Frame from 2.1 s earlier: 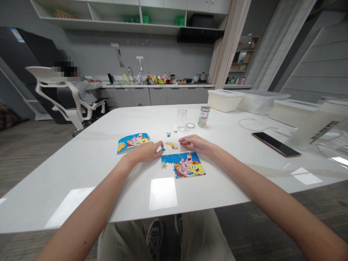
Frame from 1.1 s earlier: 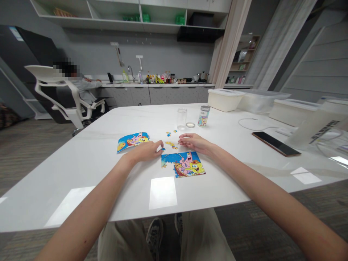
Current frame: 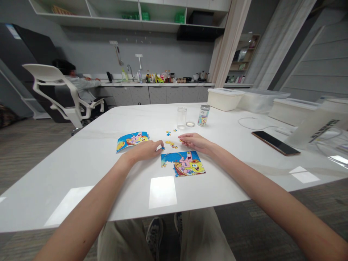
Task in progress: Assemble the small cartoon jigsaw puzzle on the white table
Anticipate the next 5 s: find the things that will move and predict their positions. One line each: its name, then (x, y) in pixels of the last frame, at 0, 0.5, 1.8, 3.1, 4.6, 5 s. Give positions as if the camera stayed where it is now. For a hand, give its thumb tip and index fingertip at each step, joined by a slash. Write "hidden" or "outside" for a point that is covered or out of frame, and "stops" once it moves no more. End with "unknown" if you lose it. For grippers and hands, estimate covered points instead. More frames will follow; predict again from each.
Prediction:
right hand: (179, 141)/(179, 138) (180, 142)/(179, 138) (182, 138)/(182, 134) (181, 144)/(174, 147) (184, 143)/(179, 142) (187, 142)/(181, 142)

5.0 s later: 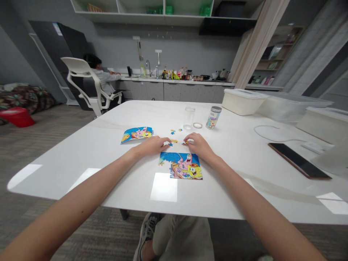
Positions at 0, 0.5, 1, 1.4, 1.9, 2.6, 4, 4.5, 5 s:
left hand: (168, 146)/(170, 143) (168, 146)/(172, 145) (168, 147)/(170, 145) (167, 147)/(169, 145) (165, 148)/(166, 146) (171, 142)/(167, 143) (175, 142)/(173, 145) (176, 144)/(174, 147) (175, 145)/(174, 148)
right hand: (190, 143)/(184, 142) (188, 143)/(184, 142) (188, 145)/(184, 145) (188, 146)/(184, 144) (187, 145)/(181, 144) (182, 144)/(178, 145) (178, 143)/(176, 142) (177, 145)/(176, 146) (177, 145)/(175, 141)

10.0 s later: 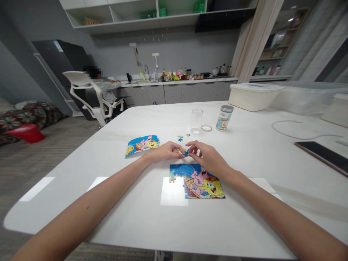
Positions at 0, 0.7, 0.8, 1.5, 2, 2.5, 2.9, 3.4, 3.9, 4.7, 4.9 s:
right hand: (190, 154)/(185, 147) (191, 154)/(186, 146) (190, 155)/(185, 147) (191, 151)/(187, 150) (192, 154)/(191, 154) (190, 155)/(189, 151) (187, 158)/(191, 154) (188, 157)/(192, 153) (186, 159)/(191, 155) (186, 160)/(186, 156) (187, 160)/(186, 156)

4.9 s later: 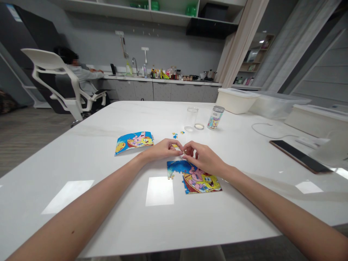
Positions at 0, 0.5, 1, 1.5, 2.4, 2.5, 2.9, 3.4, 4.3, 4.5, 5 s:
small blue jigsaw piece: (184, 152) (184, 152) (182, 148) (180, 146) (183, 151) (184, 151) (193, 150) stops
left hand: (183, 154)/(183, 154) (183, 154)/(180, 157) (180, 151)/(177, 152) (182, 144)/(175, 148) (185, 151)/(179, 154) (185, 152)/(180, 154) (174, 142)/(173, 145) (173, 147)/(171, 147) stops
right hand: (184, 156)/(183, 153) (183, 157)/(187, 153) (187, 150)/(191, 149) (192, 151)/(190, 149) (186, 153)/(184, 151) (186, 154)/(184, 153) (194, 144)/(193, 147) (197, 145)/(194, 144) (192, 150)/(187, 149) stops

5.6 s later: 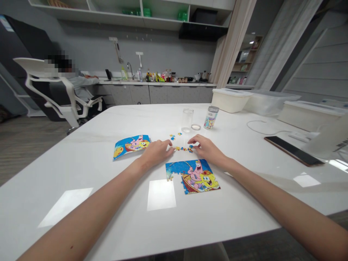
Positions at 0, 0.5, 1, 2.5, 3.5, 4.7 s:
small blue and yellow jigsaw piece: (191, 146) (193, 147) (191, 147) (184, 148) stops
left hand: (173, 148)/(171, 147) (171, 146)/(170, 147) (173, 148)/(171, 147) (165, 149)/(165, 148) (169, 152)/(168, 151) (169, 154)/(169, 152)
right hand: (196, 147)/(188, 145) (196, 148)/(188, 148) (195, 149)/(189, 148) (191, 147)/(183, 147) (190, 149)/(184, 148) (186, 149)/(183, 149)

